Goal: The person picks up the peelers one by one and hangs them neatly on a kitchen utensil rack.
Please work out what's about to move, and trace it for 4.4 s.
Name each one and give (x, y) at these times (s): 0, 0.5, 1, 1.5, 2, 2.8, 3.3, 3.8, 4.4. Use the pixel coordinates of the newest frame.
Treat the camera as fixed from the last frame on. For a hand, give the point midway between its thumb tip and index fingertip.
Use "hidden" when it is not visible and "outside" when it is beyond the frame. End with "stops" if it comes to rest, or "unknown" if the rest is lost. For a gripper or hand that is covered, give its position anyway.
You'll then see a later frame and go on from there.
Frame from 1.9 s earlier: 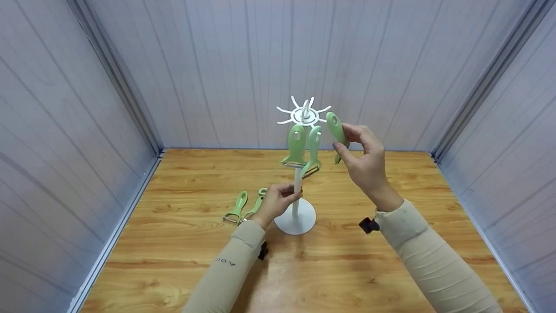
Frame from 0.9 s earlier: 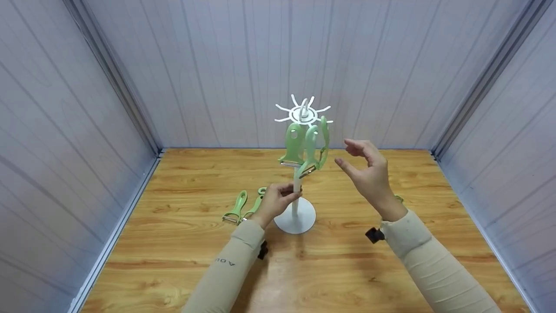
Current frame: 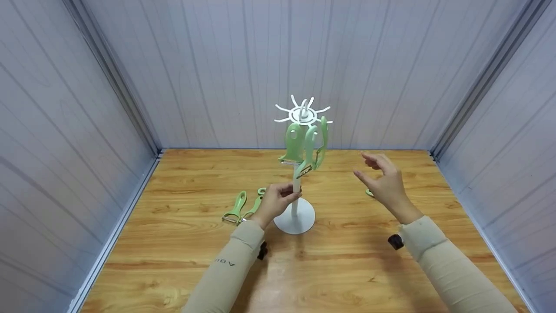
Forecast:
green peeler: (369, 193) (369, 193) (369, 193) (369, 193) (369, 193) (369, 193) (379, 194) (381, 196) (380, 204)
right hand: (356, 163) (361, 165) (368, 167) (373, 171) (376, 177) (378, 186) (379, 192) (379, 197) (378, 204)

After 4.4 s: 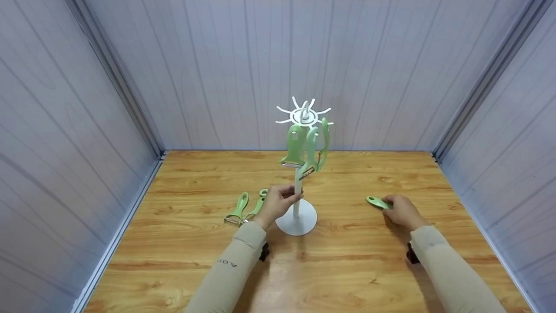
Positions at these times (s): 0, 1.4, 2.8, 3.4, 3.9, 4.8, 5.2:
green peeler: (379, 203) (366, 190) (361, 164) (360, 152) (355, 141) (341, 122) (333, 120)
right hand: (379, 205) (364, 190) (359, 166) (360, 154) (353, 143) (339, 125) (334, 122)

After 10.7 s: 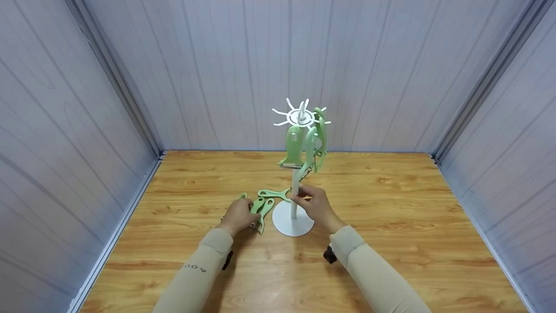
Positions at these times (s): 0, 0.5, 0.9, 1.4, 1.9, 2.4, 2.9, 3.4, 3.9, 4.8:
green peeler: (256, 207) (255, 206) (250, 196) (249, 182) (247, 169) (246, 161) (250, 153) (252, 147) (255, 142) (271, 138)
left hand: (254, 211) (251, 212) (249, 198) (247, 183) (245, 172) (245, 163) (248, 157) (250, 151) (252, 146) (268, 144)

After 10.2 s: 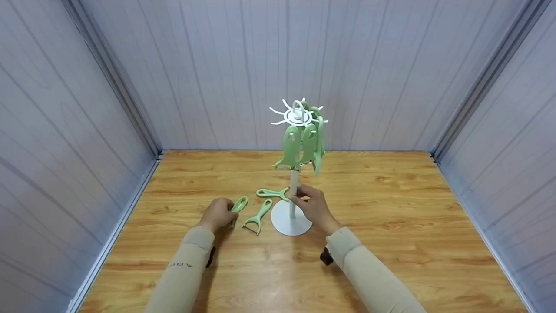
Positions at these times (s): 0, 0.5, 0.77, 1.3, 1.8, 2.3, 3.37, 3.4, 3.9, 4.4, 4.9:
green peeler: (237, 207) (238, 207) (238, 206) (240, 192) (240, 182) (243, 179) (247, 164) (247, 163) (254, 155) (253, 147) (254, 141)
left hand: (233, 213) (232, 210) (232, 206) (239, 193) (238, 182) (242, 177) (247, 165) (247, 164) (253, 157) (254, 149) (254, 144)

